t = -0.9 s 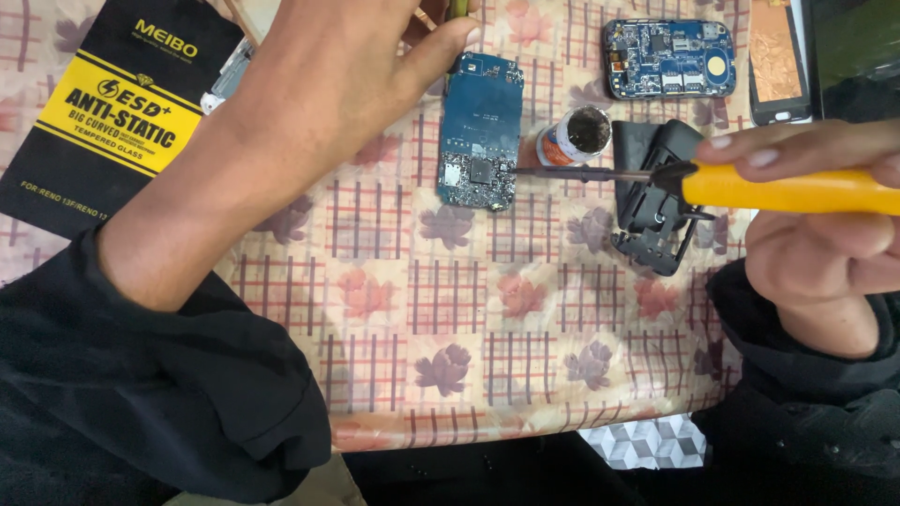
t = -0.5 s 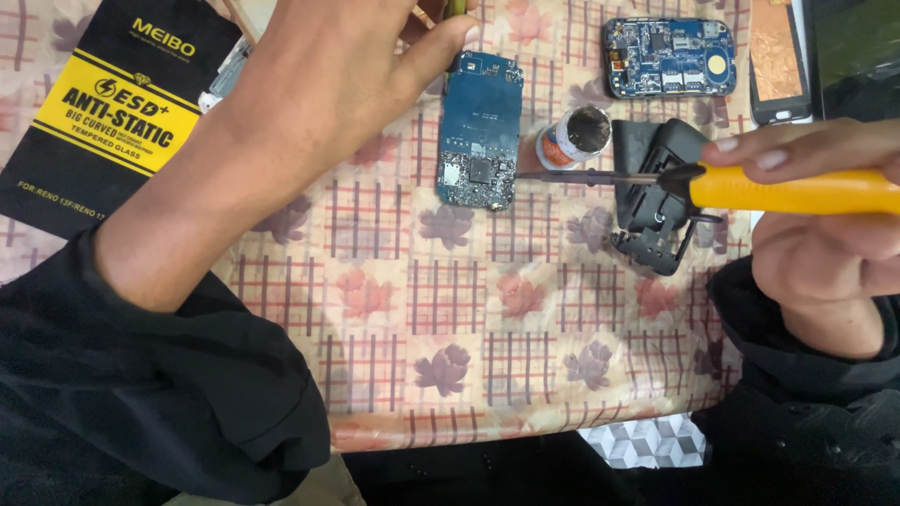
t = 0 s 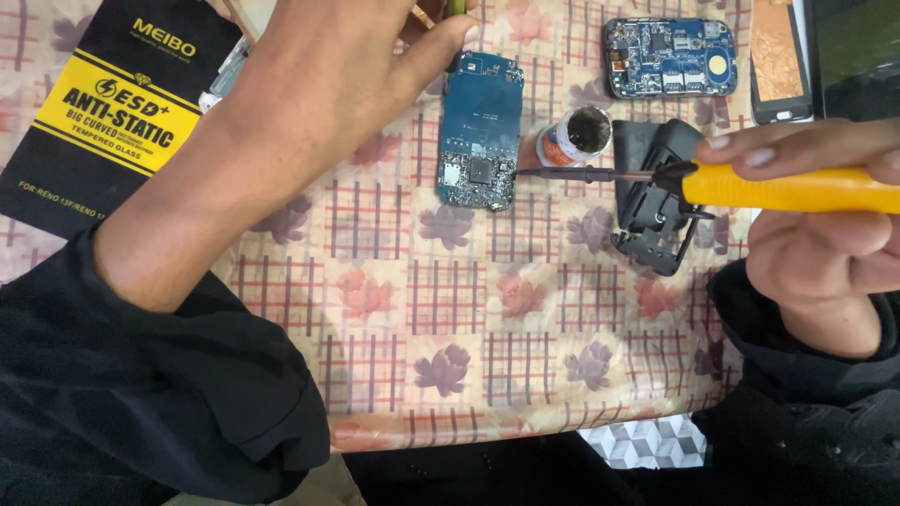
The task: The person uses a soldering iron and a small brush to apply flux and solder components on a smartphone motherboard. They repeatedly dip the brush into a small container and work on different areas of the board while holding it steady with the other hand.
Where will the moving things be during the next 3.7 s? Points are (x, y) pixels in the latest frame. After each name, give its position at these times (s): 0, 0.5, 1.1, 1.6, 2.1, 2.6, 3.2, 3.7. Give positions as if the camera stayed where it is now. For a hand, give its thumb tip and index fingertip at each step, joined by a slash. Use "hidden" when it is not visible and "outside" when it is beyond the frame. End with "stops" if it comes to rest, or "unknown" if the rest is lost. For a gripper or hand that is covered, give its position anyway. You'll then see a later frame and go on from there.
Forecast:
yellow-handled soldering iron: (720, 186) (705, 207) (706, 199) (702, 208) (691, 206) (689, 213) stops
right hand: (861, 229)/(852, 159) (847, 270)/(829, 186) (845, 266)/(837, 184) (817, 292)/(823, 203) (809, 272)/(826, 189) (821, 280)/(807, 201) (782, 286)/(802, 203) (770, 267)/(808, 195)

